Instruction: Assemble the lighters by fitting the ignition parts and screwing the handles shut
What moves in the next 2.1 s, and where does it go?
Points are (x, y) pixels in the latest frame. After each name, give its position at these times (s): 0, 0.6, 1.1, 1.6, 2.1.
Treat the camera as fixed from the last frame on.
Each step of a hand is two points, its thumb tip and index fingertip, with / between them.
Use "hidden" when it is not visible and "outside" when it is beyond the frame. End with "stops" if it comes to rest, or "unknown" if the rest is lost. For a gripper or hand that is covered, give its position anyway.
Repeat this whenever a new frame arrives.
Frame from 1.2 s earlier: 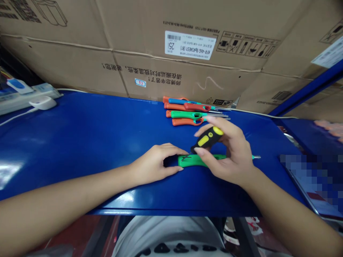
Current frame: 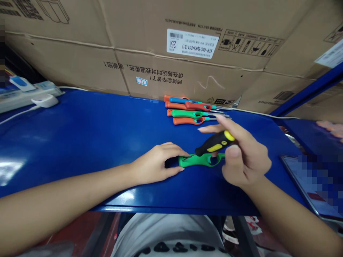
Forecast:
right hand: (223, 148)/(220, 118) (202, 149)/(203, 126) (219, 149)/(207, 124) (216, 142)/(210, 115) (208, 149)/(206, 134)

